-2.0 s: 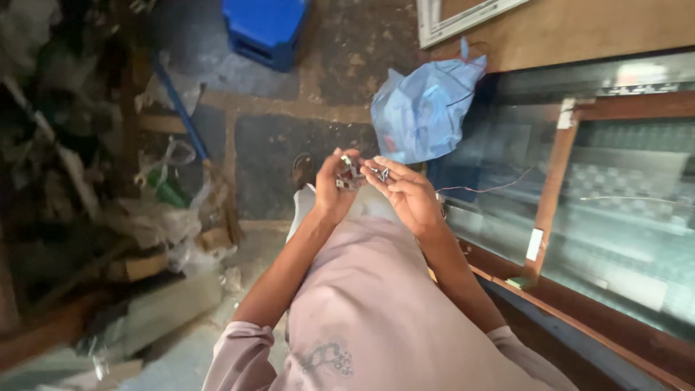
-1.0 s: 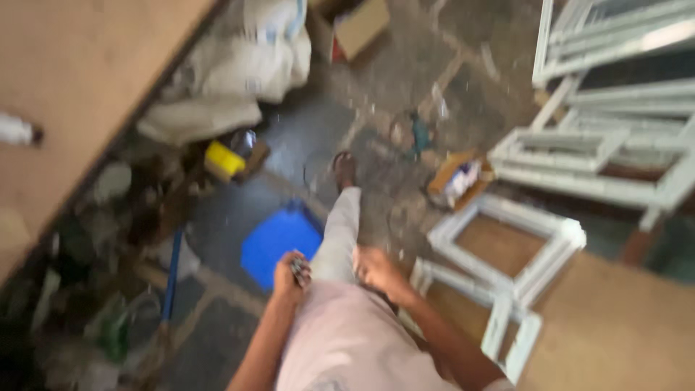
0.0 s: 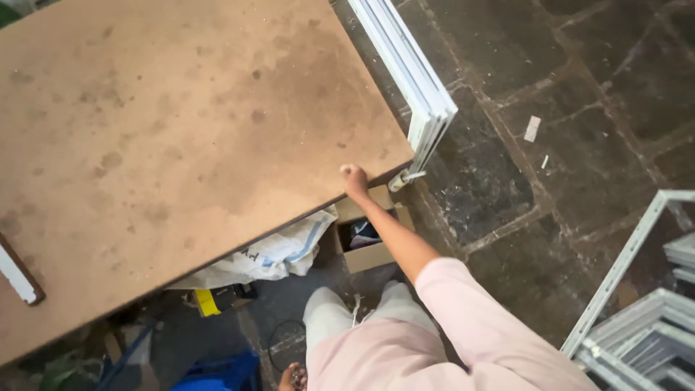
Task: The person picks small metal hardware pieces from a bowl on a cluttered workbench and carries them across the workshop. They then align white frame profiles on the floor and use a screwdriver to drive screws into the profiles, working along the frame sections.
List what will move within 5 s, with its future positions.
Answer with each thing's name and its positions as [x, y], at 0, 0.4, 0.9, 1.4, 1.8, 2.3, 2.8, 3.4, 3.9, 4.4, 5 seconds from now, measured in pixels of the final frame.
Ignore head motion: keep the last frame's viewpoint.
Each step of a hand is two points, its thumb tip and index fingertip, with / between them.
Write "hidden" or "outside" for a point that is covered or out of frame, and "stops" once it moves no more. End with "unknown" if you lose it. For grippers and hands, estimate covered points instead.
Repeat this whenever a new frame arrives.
handful of metal window rollers: [299, 377] [317, 342] [316, 240] [352, 212] [320, 219] [363, 189] [348, 191] [345, 201] [353, 182] [371, 185] [380, 186]
large white grooved window frame: [404, 60] [404, 60] [370, 21] [358, 11] [361, 23] [367, 33] [369, 39] [387, 69] [391, 80] [382, 56] [382, 56]
left hand: [293, 342]/[299, 342] [310, 308]/[318, 309] [310, 225]/[317, 229] [347, 200]/[353, 203] [313, 205]/[319, 208] [361, 174]/[365, 181] [348, 178]/[350, 185] [341, 187]/[346, 192] [351, 167]/[355, 172] [372, 171]/[380, 156] [394, 171]/[405, 167]
right hand: [335, 157]/[337, 157] [319, 170]/[329, 136] [397, 142]/[400, 128] [381, 108]/[400, 99] [387, 80]/[385, 54] [376, 62]/[397, 63] [392, 59]/[405, 62] [376, 68]/[391, 62] [372, 60]/[381, 55] [378, 164]/[368, 148] [407, 166]/[405, 159]

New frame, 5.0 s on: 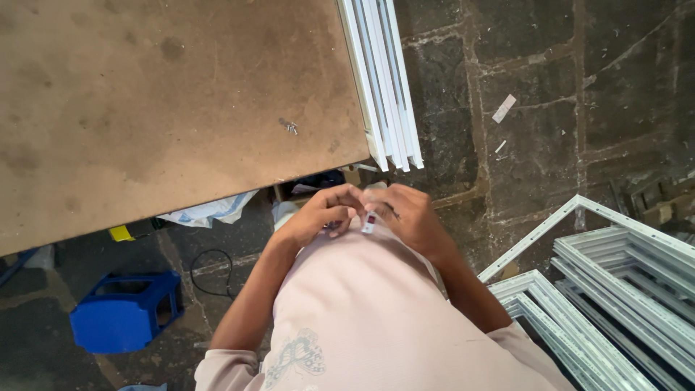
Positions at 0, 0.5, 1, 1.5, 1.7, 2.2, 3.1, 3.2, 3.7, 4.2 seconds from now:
handful of metal window rollers: [331, 225] [339, 218] [355, 208] hidden hidden hidden hidden hidden [330, 193] [337, 215]
metal roller with red wheel: [370, 220] [370, 201] [391, 192] [391, 159] [389, 151] [385, 126] hidden hidden hidden hidden
left hand: [352, 213]/[366, 205] [361, 200]/[361, 213] [376, 191]/[379, 203] [369, 189]/[368, 199] [370, 189]/[370, 197] [372, 190]/[371, 190] [354, 184]/[351, 194] [353, 185]/[351, 195] [336, 168]/[344, 176] [352, 186]/[364, 168]
right hand: [368, 211]/[368, 201] [373, 214]/[378, 199] [399, 191]/[402, 192] [398, 164]/[396, 160] [392, 164]/[390, 157] [369, 179]/[390, 142] [365, 172]/[397, 131] [362, 161]/[394, 87] [342, 190]/[350, 150] [346, 217]/[345, 193]

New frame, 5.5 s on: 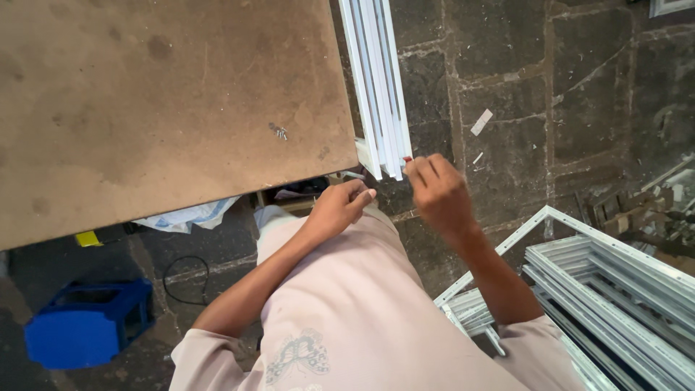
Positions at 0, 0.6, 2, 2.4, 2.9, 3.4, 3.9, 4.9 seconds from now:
large white grooved window frame: [376, 89] [376, 89] [387, 100] [381, 93] [368, 92] [354, 113] [341, 119] [380, 123]
metal roller with red wheel: [407, 161] [407, 164] [403, 161] [404, 162] [404, 161] [402, 129] [391, 132] [404, 182]
left hand: [373, 192]/[362, 205] [385, 163]/[384, 152] [381, 131]/[391, 119] [380, 120]/[388, 103] [379, 117]/[384, 105] [376, 124]/[384, 96] [377, 123]/[382, 99] [374, 125]/[385, 103]
right hand: [411, 168]/[411, 167] [409, 176]/[411, 166] [409, 168]/[406, 161] [403, 169]/[406, 165] [407, 163]/[413, 163] [408, 131]/[407, 125] [391, 133]/[395, 130] [403, 192]/[408, 188]

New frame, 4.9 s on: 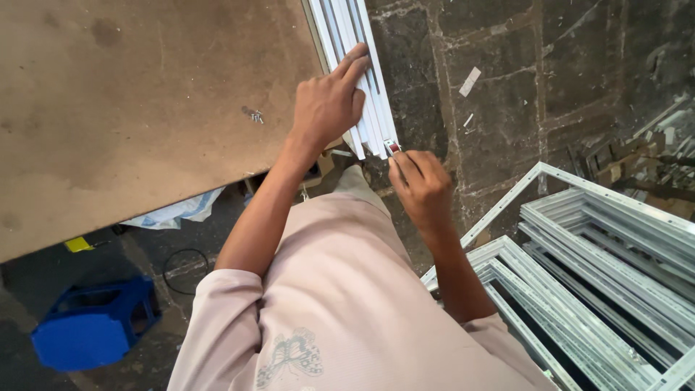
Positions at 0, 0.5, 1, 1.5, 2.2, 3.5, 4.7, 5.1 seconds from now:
metal roller with red wheel: [393, 148] [389, 142] [396, 133] [386, 129] stops
left hand: [356, 88]/[365, 63] [357, 89]/[365, 64] [358, 88]/[365, 64] [358, 90]/[364, 64] [358, 90]/[364, 65] [357, 95]/[367, 72] [354, 95]/[370, 81] [356, 144]/[376, 115]
right hand: [393, 159]/[397, 154] [386, 154]/[394, 146] [407, 144]/[405, 144] [396, 134]/[392, 134] [391, 128]/[392, 108] [391, 140]/[394, 115] [397, 150]/[402, 120] [368, 170]/[385, 131]

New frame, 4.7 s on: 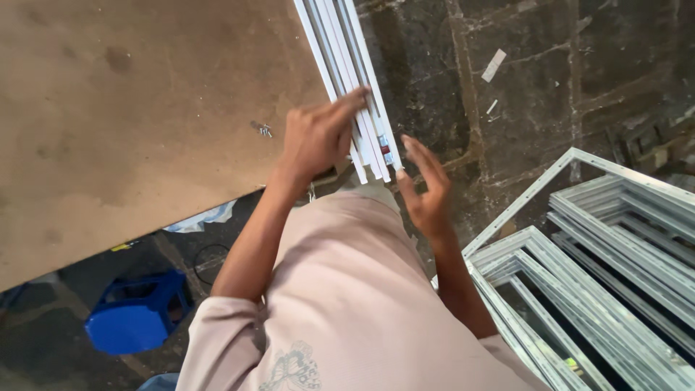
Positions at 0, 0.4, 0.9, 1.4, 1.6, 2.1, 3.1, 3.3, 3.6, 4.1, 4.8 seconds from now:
large white grooved window frame: [347, 89] [351, 88] [354, 83] [347, 83] [350, 84] [361, 77] [358, 80] [359, 84] [359, 82] [358, 84] [355, 76]
metal roller with red wheel: [384, 148] [385, 150] [386, 147] [386, 146] [387, 150] [385, 147] [375, 134] [372, 127] hidden hidden hidden
left hand: [351, 120]/[368, 105] [358, 163]/[378, 134] [354, 144]/[376, 117] [368, 131]/[375, 118] [373, 141]/[376, 113] [389, 155]/[357, 81] [381, 141]/[359, 93] [378, 130]/[359, 95] [365, 85]/[346, 68] [361, 65]/[353, 66] [378, 124]/[368, 120]
right hand: [399, 170]/[404, 140] [370, 192]/[387, 151] [362, 196]/[386, 146] [388, 162]/[400, 120] [391, 175]/[394, 119] [375, 182]/[389, 115] [360, 177]/[383, 117] [362, 176]/[383, 119] [363, 171]/[383, 117] [366, 167]/[389, 112] [362, 166]/[388, 110]

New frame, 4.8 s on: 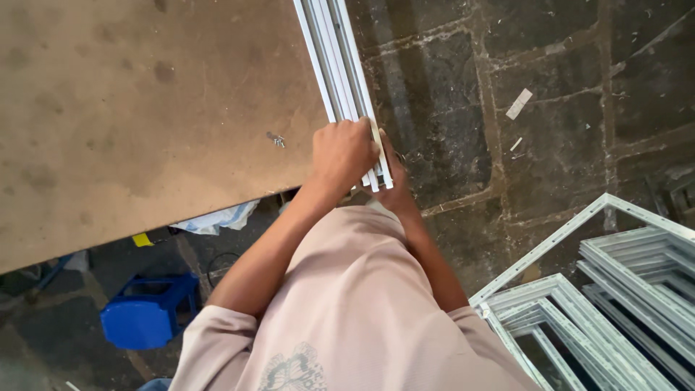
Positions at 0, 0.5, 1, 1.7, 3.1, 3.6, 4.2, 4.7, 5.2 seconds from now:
large white grooved window frame: [343, 95] [337, 85] [338, 79] outside [340, 106] [340, 106] [341, 111] [344, 109] [339, 115]
metal roller with red wheel: hidden hidden hidden hidden hidden [350, 217] [358, 181] [357, 161] [361, 164]
left hand: [369, 140]/[360, 137] [366, 125]/[356, 116] [372, 128]/[358, 129] [358, 71]/[357, 72] [330, 248]/[345, 187] [343, 210]/[351, 217] [349, 154]/[361, 139] [347, 144]/[357, 129] [345, 174]/[359, 151]
right hand: [356, 180]/[384, 131] [359, 177]/[383, 131] [355, 179]/[383, 131] [366, 162]/[384, 115] [341, 243]/[328, 222] [352, 224]/[357, 218] [361, 188]/[362, 184] [349, 202]/[358, 168] [355, 195]/[362, 168]

